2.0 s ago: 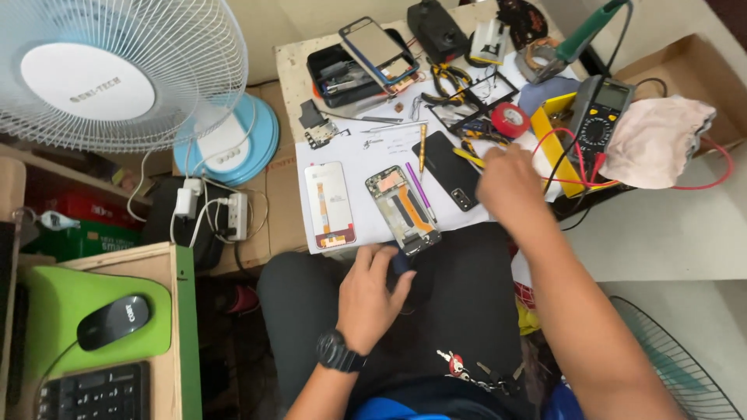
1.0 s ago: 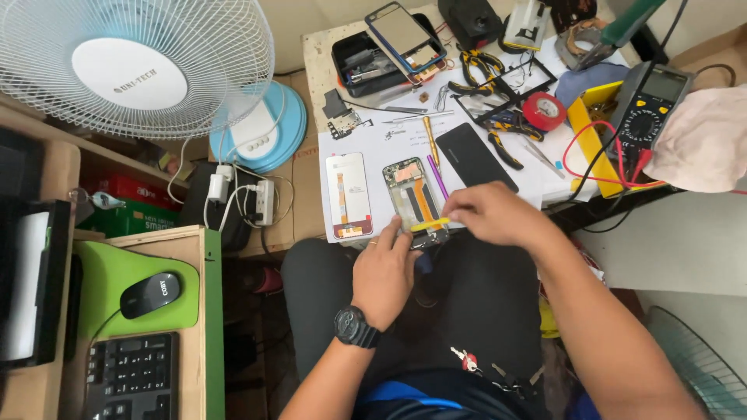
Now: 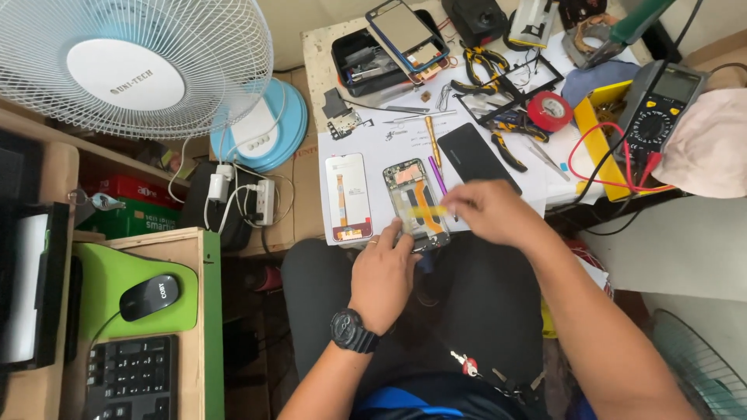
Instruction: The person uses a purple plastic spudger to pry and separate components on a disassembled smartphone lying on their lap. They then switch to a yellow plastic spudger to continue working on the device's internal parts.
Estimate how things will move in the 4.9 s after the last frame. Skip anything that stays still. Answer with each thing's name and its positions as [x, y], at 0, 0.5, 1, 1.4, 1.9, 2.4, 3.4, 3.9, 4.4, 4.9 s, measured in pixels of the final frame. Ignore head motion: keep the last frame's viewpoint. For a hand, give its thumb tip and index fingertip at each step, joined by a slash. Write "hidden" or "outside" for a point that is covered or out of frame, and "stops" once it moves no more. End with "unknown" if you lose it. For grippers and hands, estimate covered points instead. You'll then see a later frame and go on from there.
yellow plastic spudger brush: [441, 210] [476, 160] stops
purple spudger: [440, 180] [440, 180] [440, 180] [456, 174] [454, 187] [440, 200] [419, 226] [420, 222] stops
left hand: [416, 255]/[409, 242] [415, 254]/[408, 223] [414, 256]/[419, 226] [415, 256]/[411, 236] [416, 255]/[411, 240] [417, 255]/[410, 239] [417, 256]/[412, 244] stops
right hand: [454, 204]/[444, 202] [490, 170]/[482, 155] [452, 201]/[449, 182] [448, 195]/[442, 191] [437, 205]/[439, 192] [425, 214]/[427, 203] [416, 219]/[406, 218] stops

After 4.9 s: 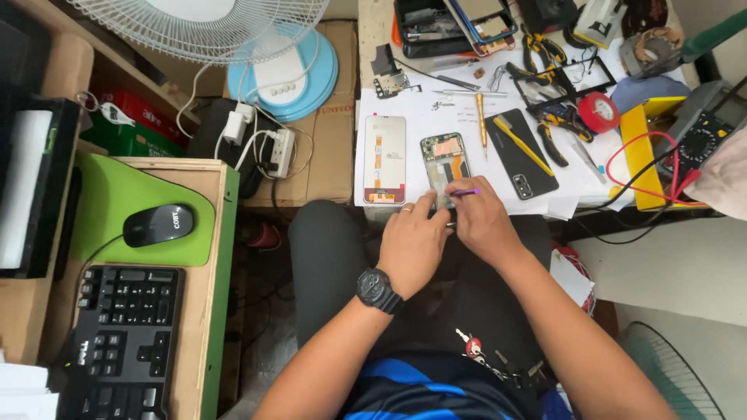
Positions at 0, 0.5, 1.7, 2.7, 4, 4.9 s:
purple spudger: [463, 192] [462, 190] [468, 171] [461, 176] stops
right hand: [455, 195]/[447, 194] [457, 193]/[447, 194] [457, 180]/[451, 178] [454, 182]/[447, 179] [453, 190]/[448, 192] [452, 190]/[446, 189]

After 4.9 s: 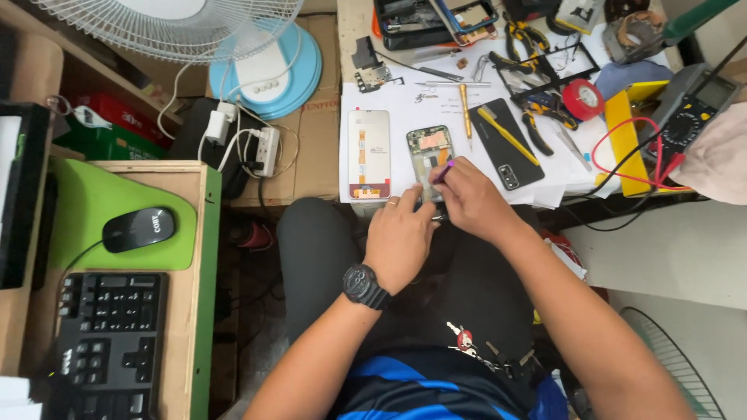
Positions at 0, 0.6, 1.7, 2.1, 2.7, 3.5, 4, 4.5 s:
yellow plastic spudger brush: [509, 136] [509, 136] [509, 136] [509, 136] [509, 136] [509, 136] [505, 125] [463, 173]
purple spudger: [442, 173] [444, 171] [444, 170] [466, 152] [508, 164] [512, 122] [512, 110] [512, 110]
left hand: [433, 224]/[428, 213] [431, 225]/[428, 213] [432, 224]/[427, 213] [433, 225]/[427, 211] [445, 211]/[438, 197] [474, 264]/[457, 270] [440, 254]/[436, 248] [443, 222]/[422, 184]
right hand: [436, 183]/[430, 183] [436, 183]/[432, 182] [437, 182]/[435, 183] [451, 171]/[447, 167] [475, 185]/[472, 178] [518, 141]/[528, 144] [518, 134]/[522, 139] [474, 180]/[467, 174]

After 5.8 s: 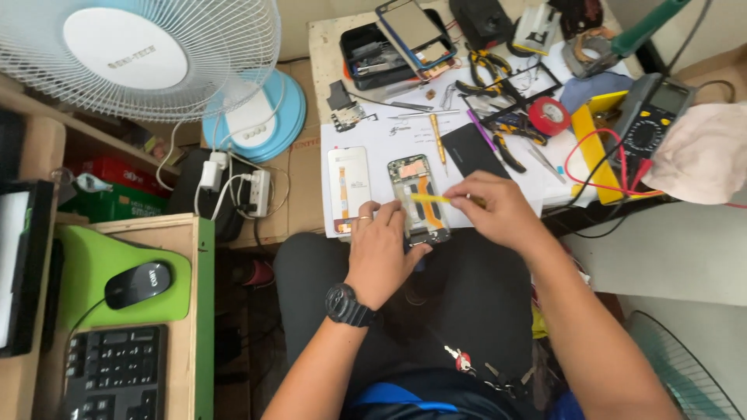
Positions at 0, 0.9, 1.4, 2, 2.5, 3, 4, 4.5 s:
yellow plastic spudger brush: [444, 198] [528, 167] stops
left hand: [423, 250]/[401, 216] [415, 254]/[413, 253] [370, 288]/[369, 279] [352, 285]/[357, 268] [357, 288]/[363, 265] [386, 279]/[357, 307] [344, 264]/[339, 250] [344, 262]/[341, 252]
right hand: [454, 202]/[447, 199] [515, 179]/[507, 171] [396, 237]/[388, 233] [403, 237]/[394, 233] [422, 228]/[413, 223] [480, 207]/[476, 195] [443, 219]/[435, 211] [445, 218]/[437, 211]

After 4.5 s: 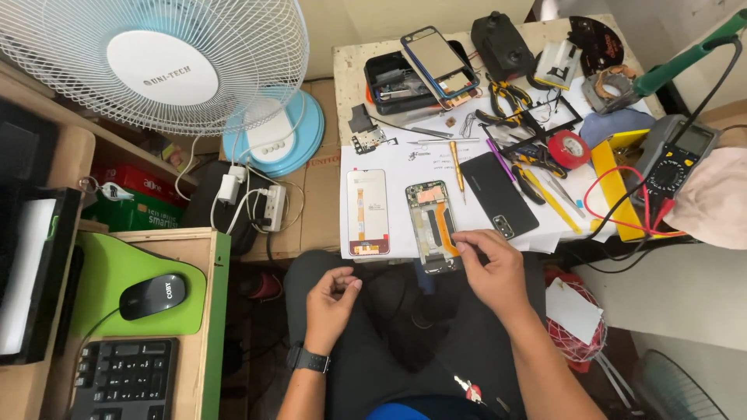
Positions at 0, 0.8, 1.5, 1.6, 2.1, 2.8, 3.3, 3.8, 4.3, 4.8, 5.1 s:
yellow plastic spudger brush: [552, 201] [552, 201] [552, 201] [552, 201] [552, 201] [552, 201] [552, 201] [555, 190] [560, 187] [456, 210] [465, 215]
left hand: [357, 283]/[354, 272] [361, 282]/[358, 279] [398, 299]/[400, 296] [404, 300]/[406, 297] [410, 305]/[412, 303] [416, 286]/[416, 282] [449, 283]/[449, 252] [441, 273]/[447, 252] stops
right hand: [463, 245]/[454, 237] [436, 271]/[445, 247] [435, 255]/[435, 239] [433, 230]/[432, 222] [439, 212]/[433, 212] [456, 295]/[455, 298] [524, 195]/[516, 183] [561, 188]/[550, 174] [569, 197]/[572, 195] [467, 218]/[465, 213] [478, 224]/[476, 220]

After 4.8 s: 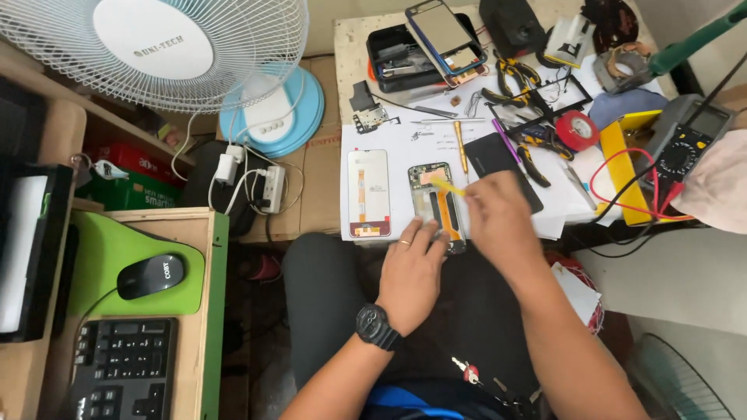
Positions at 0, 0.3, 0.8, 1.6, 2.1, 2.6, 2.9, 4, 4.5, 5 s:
yellow plastic spudger brush: [459, 192] [469, 197] [486, 192] [479, 190] [482, 189] [462, 212] [463, 223] [464, 222] [472, 210] [476, 211]
left hand: [443, 254]/[447, 236] [444, 253]/[448, 236] [443, 255]/[447, 238] [442, 255]/[445, 238] [440, 255]/[447, 237] [449, 258]/[447, 248] [447, 258]/[448, 243] [440, 266]/[423, 204] [426, 264]/[422, 210] [420, 260]/[421, 207]
right hand: [470, 200]/[468, 195] [481, 207]/[479, 203] [499, 202]/[488, 197] [489, 193]/[477, 190] [490, 189]/[480, 186] [484, 212]/[473, 208] [487, 220]/[471, 215] [478, 224]/[473, 226] [483, 214]/[475, 211] [486, 213]/[478, 213]

